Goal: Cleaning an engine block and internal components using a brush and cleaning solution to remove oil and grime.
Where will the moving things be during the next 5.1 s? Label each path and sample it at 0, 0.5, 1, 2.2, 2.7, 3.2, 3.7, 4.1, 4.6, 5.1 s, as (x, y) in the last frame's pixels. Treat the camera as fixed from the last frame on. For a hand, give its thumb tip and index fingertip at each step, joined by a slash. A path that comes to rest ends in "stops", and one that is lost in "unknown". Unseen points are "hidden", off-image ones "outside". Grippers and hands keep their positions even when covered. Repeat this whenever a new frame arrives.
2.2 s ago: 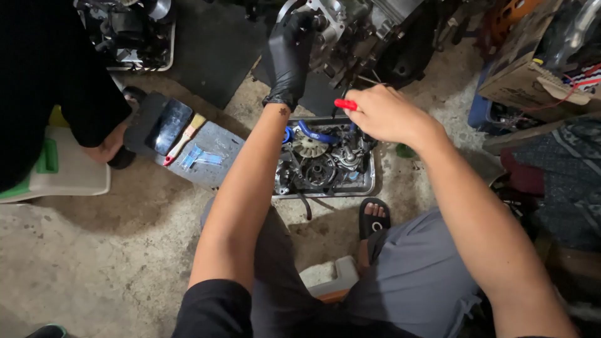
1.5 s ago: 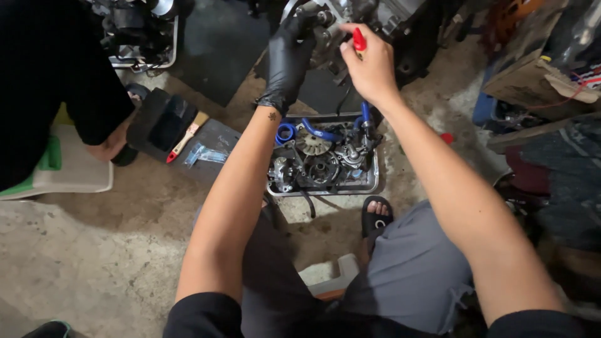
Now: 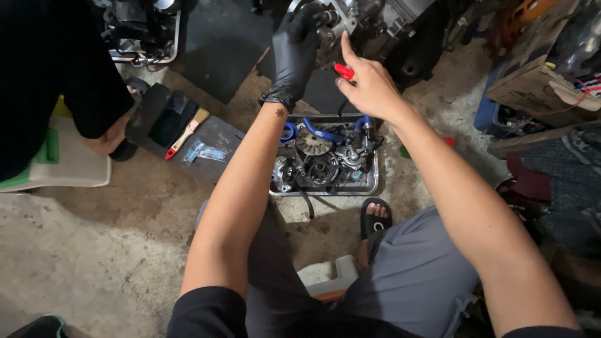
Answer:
left hand: (313, 25)/(318, 5) (321, 21)/(325, 14) (321, 18)/(321, 15) (324, 18)/(324, 13) (329, 20)/(325, 7) (324, 19)/(325, 10) stops

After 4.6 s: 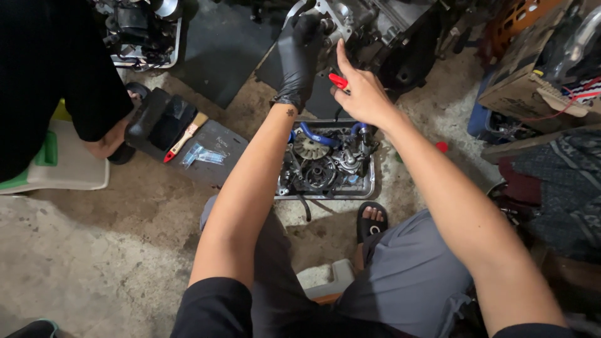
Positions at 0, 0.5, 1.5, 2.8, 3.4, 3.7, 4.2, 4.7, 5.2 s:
paintbrush with red-tipped wooden handle: (342, 84) (342, 84) (343, 83) (343, 83) (343, 84) (343, 84) (343, 83) (345, 83) (372, 63)
left hand: (322, 23)/(320, 13) (322, 23)/(319, 12) (321, 25)/(319, 12) (324, 22)/(323, 18) (321, 23)/(323, 20) (321, 25)/(319, 16) (319, 24)/(320, 16) (313, 18)/(315, 11) (272, 35)/(272, 31)
right hand: (333, 91)/(340, 37) (333, 90)/(339, 38) (333, 89)/(339, 37) (334, 89)/(341, 38) (335, 91)/(340, 38) (334, 90)/(340, 38) (334, 91)/(341, 38) (334, 91)/(342, 36) (361, 60)/(366, 23)

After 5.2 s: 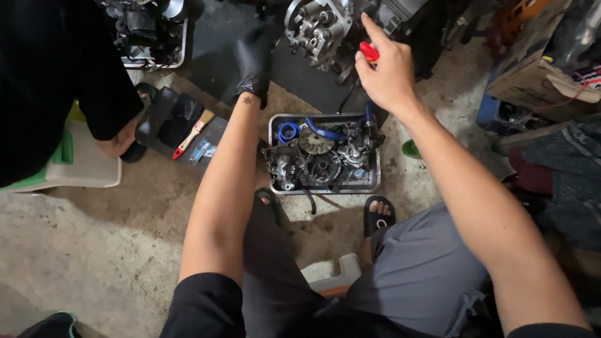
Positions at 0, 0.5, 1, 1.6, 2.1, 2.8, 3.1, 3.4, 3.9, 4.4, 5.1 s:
paintbrush with red-tipped wooden handle: (371, 54) (372, 65) (370, 66) (359, 69) (345, 96) (340, 43) (319, 52) (321, 50) (337, 52) (323, 50) (332, 61)
left hand: (272, 31)/(273, 27) (297, 51)/(298, 43) (299, 49)/(301, 33) (293, 35)/(295, 31) (300, 31)/(299, 34) (305, 41)/(298, 24) (301, 32)/(300, 26) (297, 34)/(300, 27) (303, 39)/(304, 31) (307, 47)/(299, 36) (297, 39)/(296, 37)
right hand: (360, 51)/(364, 14) (362, 61)/(361, 28) (358, 65)/(358, 32) (349, 69)/(346, 38) (330, 98)/(358, 110) (338, 43)/(332, 40) (314, 62)/(312, 47) (317, 61)/(311, 44) (335, 46)/(333, 51) (322, 58)/(318, 48) (326, 59)/(324, 59)

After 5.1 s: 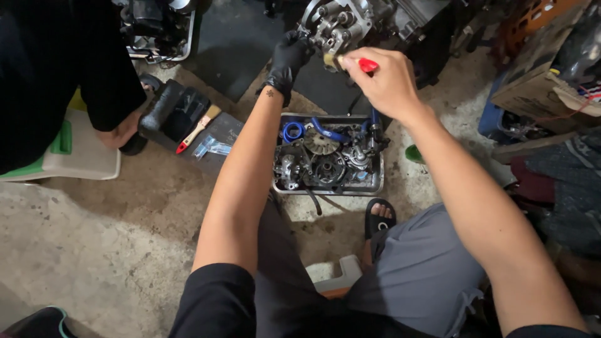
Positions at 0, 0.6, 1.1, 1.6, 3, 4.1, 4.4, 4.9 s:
paintbrush with red-tipped wooden handle: (350, 63) (368, 55) (365, 57) (351, 51) (390, 56) (384, 65) stops
left hand: (308, 38)/(307, 36) (320, 45)/(309, 37) (327, 53)/(310, 35) (318, 60)/(311, 35) (318, 53)/(309, 36) stops
right hand: (345, 60)/(342, 60) (370, 45)/(366, 55) (365, 47)/(363, 56) (349, 57)/(344, 47) (395, 38)/(394, 60) (384, 49)/(387, 70) stops

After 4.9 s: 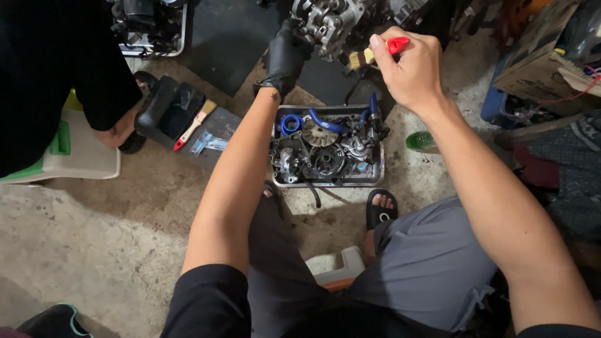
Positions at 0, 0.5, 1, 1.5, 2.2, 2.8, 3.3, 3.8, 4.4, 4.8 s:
paintbrush with red-tipped wooden handle: (377, 53) (376, 54) (376, 54) (375, 56) (374, 57) (374, 57) (343, 48) (327, 50) (369, 32) (386, 37)
left hand: (307, 45)/(299, 20) (300, 43)/(300, 23) (307, 45)/(305, 17) (307, 42)/(305, 15) (320, 38)/(308, 24) (308, 46)/(304, 27) (307, 44)/(305, 26) (303, 51)/(303, 30) (307, 44)/(303, 24) (312, 36)/(302, 17)
right hand: (376, 36)/(380, 59) (375, 37)/(378, 60) (374, 38)/(378, 62) (373, 40)/(376, 62) (373, 42)/(377, 63) (373, 40)/(374, 60) (339, 55)/(335, 44) (321, 52)/(320, 49) (371, 13)/(372, 39) (390, 20)/(390, 43)

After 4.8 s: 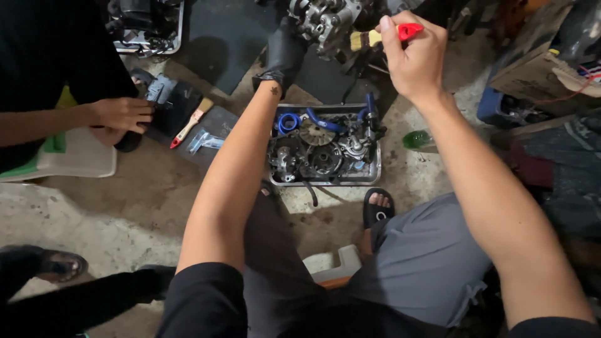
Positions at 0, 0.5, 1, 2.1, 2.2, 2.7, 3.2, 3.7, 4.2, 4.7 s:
paintbrush with red-tipped wooden handle: (384, 36) (378, 39) (377, 38) (386, 163) (383, 161) (379, 164) (373, 165) (374, 169) (369, 177) (368, 181)
left hand: (310, 34)/(299, 15) (316, 40)/(300, 16) (316, 37)/(304, 18) (303, 39)/(299, 23) (315, 38)/(300, 26) (313, 42)/(302, 24) (317, 38)/(304, 21) (319, 38)/(301, 29) (318, 39)/(299, 20) (318, 35)/(302, 25)
right hand: (388, 18)/(388, 41) (378, 23)/(380, 43) (377, 23)/(378, 40) (378, 173)/(374, 161) (376, 171)/(374, 160) (375, 172)/(374, 166) (375, 173)/(371, 168) (375, 177)/(381, 177) (374, 184)/(372, 183) (374, 187)/(370, 186)

